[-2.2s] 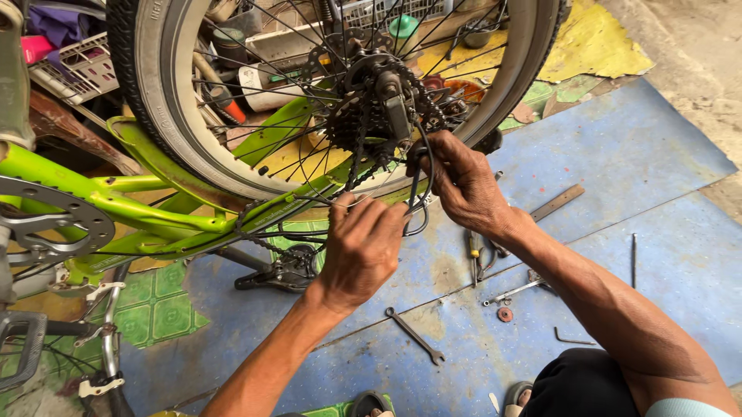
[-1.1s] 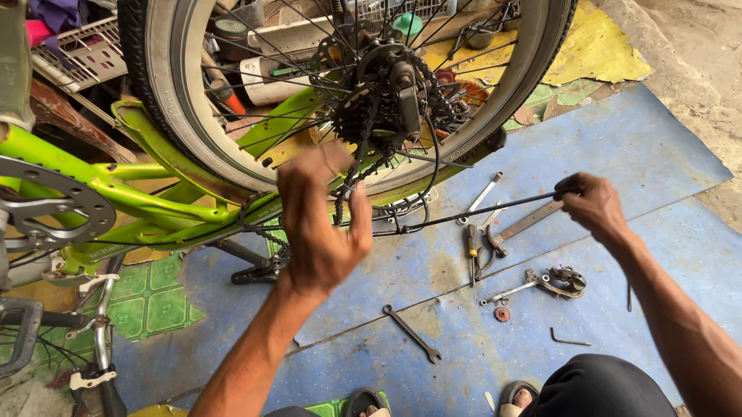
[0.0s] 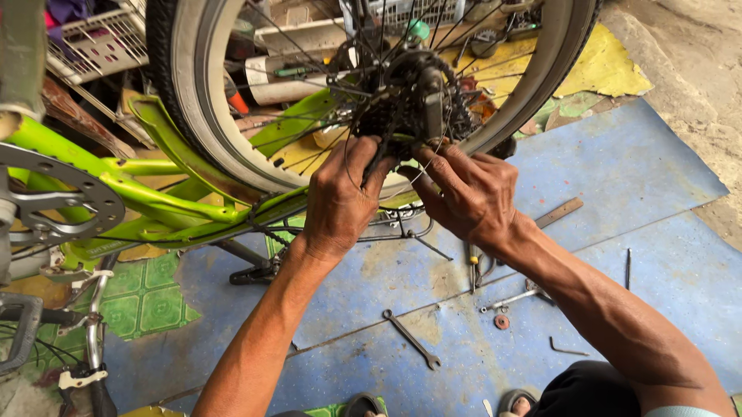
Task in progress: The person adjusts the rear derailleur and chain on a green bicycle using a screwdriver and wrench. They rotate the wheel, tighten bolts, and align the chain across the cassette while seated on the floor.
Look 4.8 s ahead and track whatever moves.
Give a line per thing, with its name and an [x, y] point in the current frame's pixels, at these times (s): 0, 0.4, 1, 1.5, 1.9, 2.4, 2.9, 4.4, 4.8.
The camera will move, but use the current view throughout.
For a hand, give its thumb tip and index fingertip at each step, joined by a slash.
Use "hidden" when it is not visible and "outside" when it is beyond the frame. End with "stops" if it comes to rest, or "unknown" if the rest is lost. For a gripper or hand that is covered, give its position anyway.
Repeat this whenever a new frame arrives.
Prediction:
dark combination wrench: [410, 338] [410, 338] [413, 340] [415, 298] [463, 240] [407, 209] [392, 212] [390, 202] [455, 194]
black rear derailleur: [431, 102] [431, 102] [431, 102] [431, 102] [421, 107] [412, 117] [413, 124] [415, 121] [416, 118]
bicycle chain: [373, 162] [377, 169] [381, 158] [368, 128] [386, 127] [388, 172] [383, 188] stops
black shift cable: [427, 174] [450, 166] stops
left hand: [391, 161]/[379, 144] [407, 156]/[386, 141] [398, 175]/[383, 147] [394, 173]/[352, 118] [401, 155]/[374, 91] [407, 105]/[398, 109] [391, 92]/[388, 120] [393, 110]/[399, 108] [401, 110]/[408, 105]
right hand: [423, 170]/[420, 154] [445, 218]/[457, 213] [390, 362]/[404, 333] [406, 308]/[403, 303] [456, 249]/[450, 246] [405, 213]/[400, 214] [386, 198]/[373, 214] [386, 200]/[372, 203] [434, 188]/[435, 187]

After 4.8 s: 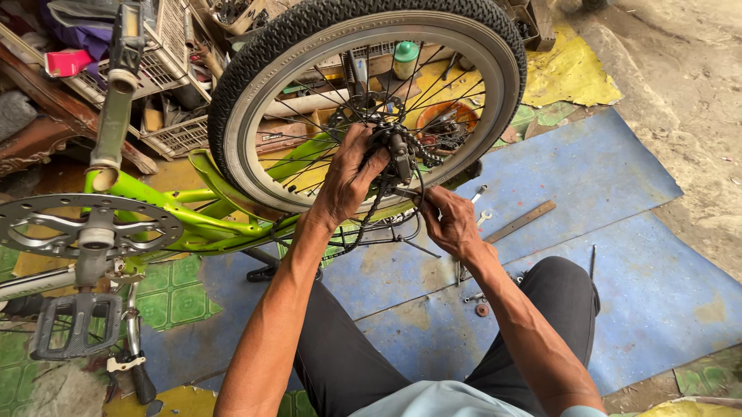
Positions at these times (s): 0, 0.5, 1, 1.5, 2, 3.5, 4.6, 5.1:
dark combination wrench: [432, 208] [404, 216] [397, 217] [399, 213] [377, 215] [427, 223] [388, 190] [416, 194]
black rear derailleur: [398, 154] [398, 154] [398, 154] [390, 156] [378, 156] [380, 150] [375, 153] [405, 141]
left hand: [387, 147]/[393, 140] [386, 145]/[390, 140] [390, 174]/[386, 145] [396, 171]/[361, 155] [399, 173]/[381, 177] [396, 174]/[388, 163] [380, 172]/[374, 166] [413, 171]/[398, 166]
right hand: [419, 200]/[420, 199] [398, 206]/[392, 208] [393, 210]/[387, 212] [397, 207]/[394, 204] [375, 212]/[369, 216] [411, 223]/[415, 222] [373, 192]/[391, 203] [396, 192]/[406, 197]

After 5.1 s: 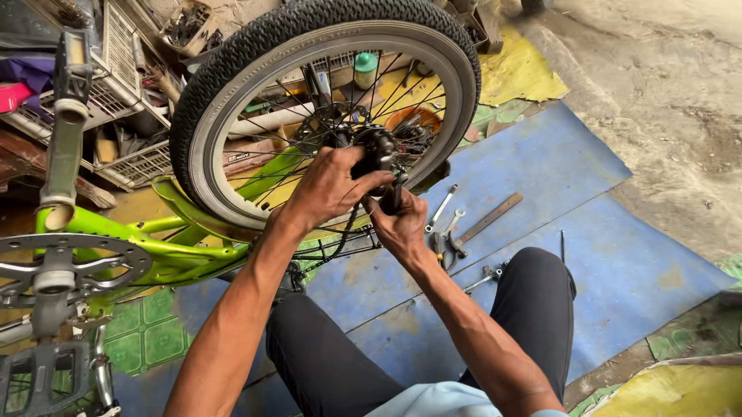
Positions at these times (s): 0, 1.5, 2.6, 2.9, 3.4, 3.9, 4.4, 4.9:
dark combination wrench: [391, 199] [415, 198] [454, 179] [455, 205] [424, 212] [453, 193] [421, 206] [456, 191]
black rear derailleur: [374, 148] [396, 151] stops
bicycle chain: [349, 226] [343, 206] stops
left hand: [385, 177]/[370, 174] [364, 199]/[351, 192] [362, 204]/[353, 194] [362, 204]/[353, 196] [360, 204]/[352, 193] [364, 203]/[353, 196] stops
right hand: [370, 200]/[381, 203] [387, 201]/[400, 206] [405, 191]/[416, 189] [410, 210]/[422, 212] [395, 206]/[413, 221] [406, 200]/[415, 196] [400, 202]/[411, 204] [413, 198]/[422, 193]

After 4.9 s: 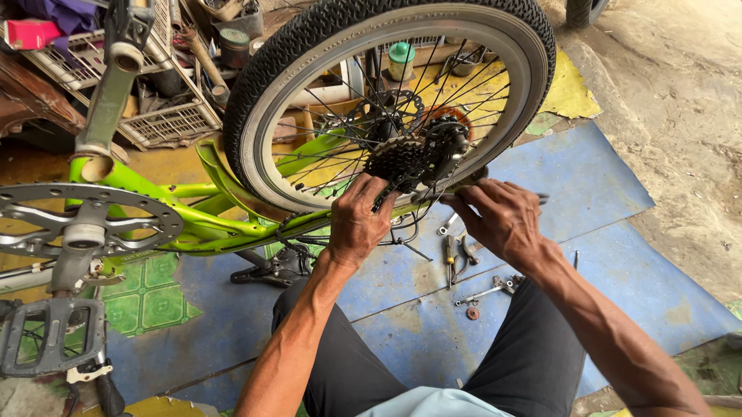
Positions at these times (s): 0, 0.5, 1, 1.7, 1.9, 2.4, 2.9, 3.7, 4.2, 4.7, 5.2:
dark combination wrench: [493, 198] [467, 198] [472, 215] [435, 214] [435, 215] [437, 228] [455, 210] [450, 213] [485, 193] [443, 216] [489, 190]
right hand: [447, 199]/[456, 195] [439, 192]/[449, 193] [432, 223]/[438, 222] [417, 188]/[412, 199] [415, 187]/[414, 198] [440, 219]/[442, 223] [439, 200]/[444, 199] [434, 203]/[442, 204] [453, 191]/[460, 190] [430, 205]/[443, 211] [455, 196]/[461, 197]

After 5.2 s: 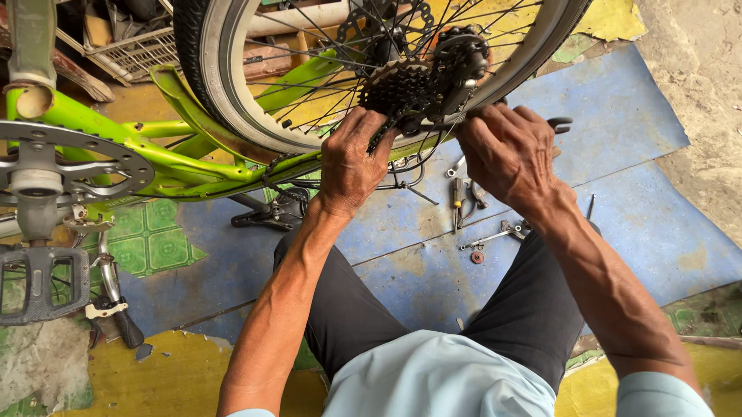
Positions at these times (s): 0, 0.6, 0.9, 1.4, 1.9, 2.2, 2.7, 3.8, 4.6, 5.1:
dark combination wrench: [508, 124] [451, 155] [505, 131] [455, 150] [496, 135] [461, 184] [387, 282] stops
black rear derailleur: [460, 72] [460, 72] [460, 72] [460, 72] [460, 72] [460, 72] [460, 72] [450, 65] stops
bicycle chain: [378, 138] [379, 137] [378, 137] [378, 138] [378, 138] [378, 139] [377, 141] [364, 169] stops
left hand: [396, 133]/[385, 124] [394, 132]/[385, 122] [395, 132]/[386, 122] [394, 132]/[384, 121] [392, 133]/[384, 121] [395, 134]/[384, 122] [393, 137]/[381, 124] [465, 95]/[423, 32] [462, 94]/[432, 59] [461, 97]/[426, 63]
right hand: [465, 134]/[472, 135] [436, 140]/[446, 148] [466, 132]/[474, 136] [441, 140]/[453, 145] [453, 132]/[464, 138] [448, 179]/[454, 174] [424, 188]/[422, 195] [417, 130]/[413, 141] [404, 128]/[407, 141] [404, 127]/[398, 145]

